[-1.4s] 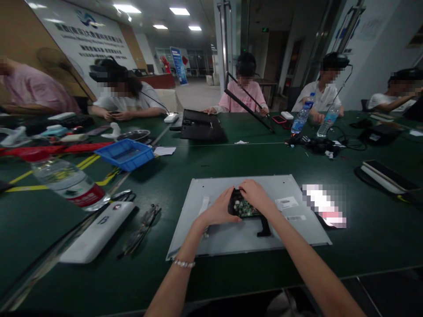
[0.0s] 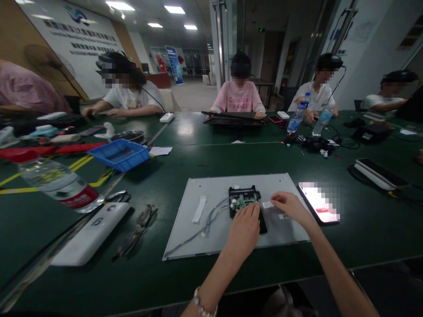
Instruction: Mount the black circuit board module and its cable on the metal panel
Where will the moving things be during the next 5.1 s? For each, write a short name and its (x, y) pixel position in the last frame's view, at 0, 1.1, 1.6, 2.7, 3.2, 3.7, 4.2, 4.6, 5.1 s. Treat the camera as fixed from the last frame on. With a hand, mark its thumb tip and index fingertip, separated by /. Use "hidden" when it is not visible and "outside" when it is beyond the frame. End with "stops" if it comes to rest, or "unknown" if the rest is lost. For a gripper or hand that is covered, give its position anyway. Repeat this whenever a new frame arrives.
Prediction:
long white tape strip: (199, 210) (199, 210) (199, 214) (214, 214) (210, 213) (213, 212) (213, 212) (214, 211) (213, 208)
gray cable: (202, 230) (202, 230) (202, 230) (205, 226) (211, 224) (219, 209) (220, 208) (201, 228) (201, 228)
left hand: (258, 221)/(262, 205) (258, 218)/(261, 205) (202, 203)/(207, 194) (210, 206)/(213, 205) (210, 204)/(215, 200) (213, 220)/(218, 215) (214, 219)/(216, 210) (213, 220)/(215, 214) (220, 229)/(226, 220)
right hand: (273, 202)/(271, 202) (267, 209)/(261, 207) (269, 210)/(263, 206) (218, 245)/(212, 234) (218, 246)/(212, 234) (217, 260)/(211, 237) (217, 252)/(212, 235) (226, 242)/(219, 231) (268, 211)/(261, 206)

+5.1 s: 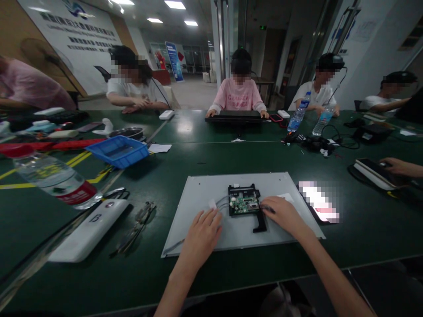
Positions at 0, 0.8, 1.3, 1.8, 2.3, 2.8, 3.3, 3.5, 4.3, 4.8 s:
long white tape strip: (213, 206) (208, 203) (204, 200) stops
left hand: (219, 228)/(225, 218) (219, 207)/(222, 204) (235, 187)/(236, 190) (237, 184)/(237, 187) (236, 216)/(234, 183) stops
right hand: (267, 210)/(261, 205) (267, 206)/(259, 200) (252, 214)/(245, 210) (252, 214)/(245, 210) (259, 202)/(252, 195) (238, 187)/(235, 184) (239, 185)/(236, 184) (238, 184)/(237, 185) (243, 185)/(242, 187) (241, 188)/(238, 189)

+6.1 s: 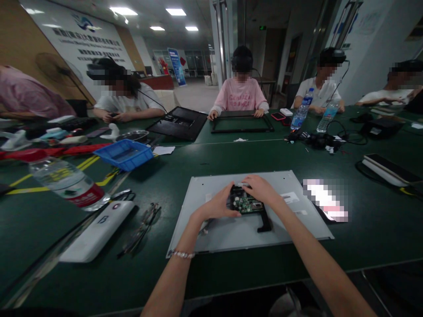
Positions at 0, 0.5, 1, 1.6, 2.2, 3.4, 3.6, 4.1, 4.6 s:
small white tape piece: hidden hidden (273, 202) (265, 204) (266, 205) (273, 200) (266, 201) stops
left hand: (239, 216)/(235, 182) (244, 205)/(242, 180) (258, 224)/(260, 203) (259, 225)/(260, 204) (242, 210)/(243, 190) (255, 203)/(260, 199) (254, 205)/(261, 198) (260, 210)/(267, 204) (215, 191)/(219, 182)
right hand: (244, 186)/(242, 184) (279, 207)/(273, 201) (275, 203)/(271, 202) (269, 210)/(262, 206) (273, 211)/(265, 204) (277, 206)/(271, 202) (273, 206)/(267, 203) (274, 210)/(265, 205) (277, 208)/(269, 203)

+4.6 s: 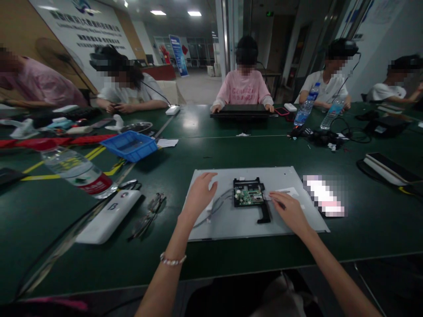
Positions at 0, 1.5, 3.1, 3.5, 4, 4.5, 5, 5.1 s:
long white tape strip: (210, 203) (220, 203) (221, 209) (221, 209) (221, 209) (221, 209) hidden hidden
gray cable: (206, 217) (210, 217) (184, 231) stops
left hand: (216, 184)/(220, 175) (217, 193)/(217, 183) (222, 195)/(225, 188) (242, 180)/(244, 179) (241, 177)/(242, 180) (240, 175)/(240, 179) (240, 178)/(241, 182) (241, 179)/(242, 182)
right hand: (275, 202)/(268, 196) (224, 231)/(217, 216) (266, 218)/(257, 213) (269, 200)/(264, 196) (268, 199)/(263, 196) (270, 199)/(264, 197) stops

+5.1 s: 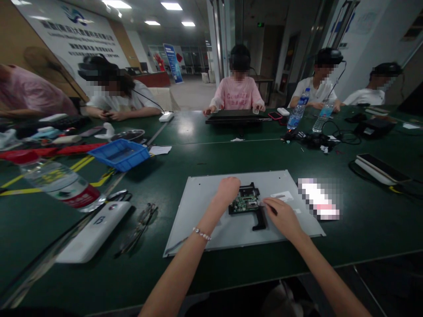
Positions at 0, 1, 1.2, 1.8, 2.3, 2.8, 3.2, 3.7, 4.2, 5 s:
gray cable: (178, 244) (178, 244) (178, 244) (199, 228) (220, 204) (221, 204) (221, 204) (221, 203) (221, 203) (199, 228)
left hand: (236, 186)/(237, 189) (211, 201)/(214, 193) (208, 201)/(214, 196) (207, 201)/(212, 198) (211, 210)/(216, 205) (210, 216)/(214, 208) (209, 217)/(214, 207) (209, 218)/(215, 207) (213, 218)/(216, 207) (214, 225)/(221, 216)
right hand: (269, 207)/(261, 201) (270, 208)/(262, 201) (270, 207)/(261, 200) (211, 241)/(206, 224) (212, 241)/(206, 225) (214, 239)/(209, 224) (216, 237)/(210, 228) (216, 237)/(210, 228) (216, 235)/(209, 225) (266, 209)/(260, 202)

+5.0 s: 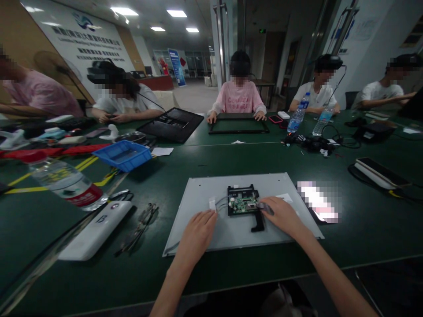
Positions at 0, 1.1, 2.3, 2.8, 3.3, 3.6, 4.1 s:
long white tape strip: (212, 206) (198, 201) stops
small white tape piece: (260, 205) (270, 204) (278, 215) stops
left hand: (213, 225)/(220, 216) (235, 187)/(235, 190) (231, 217)/(231, 185) stops
right hand: (265, 211)/(259, 204) (275, 212)/(269, 207) (253, 188)/(248, 182) (239, 183)/(239, 185) (236, 188)/(234, 190) (236, 188)/(233, 189) (264, 195)/(259, 190)

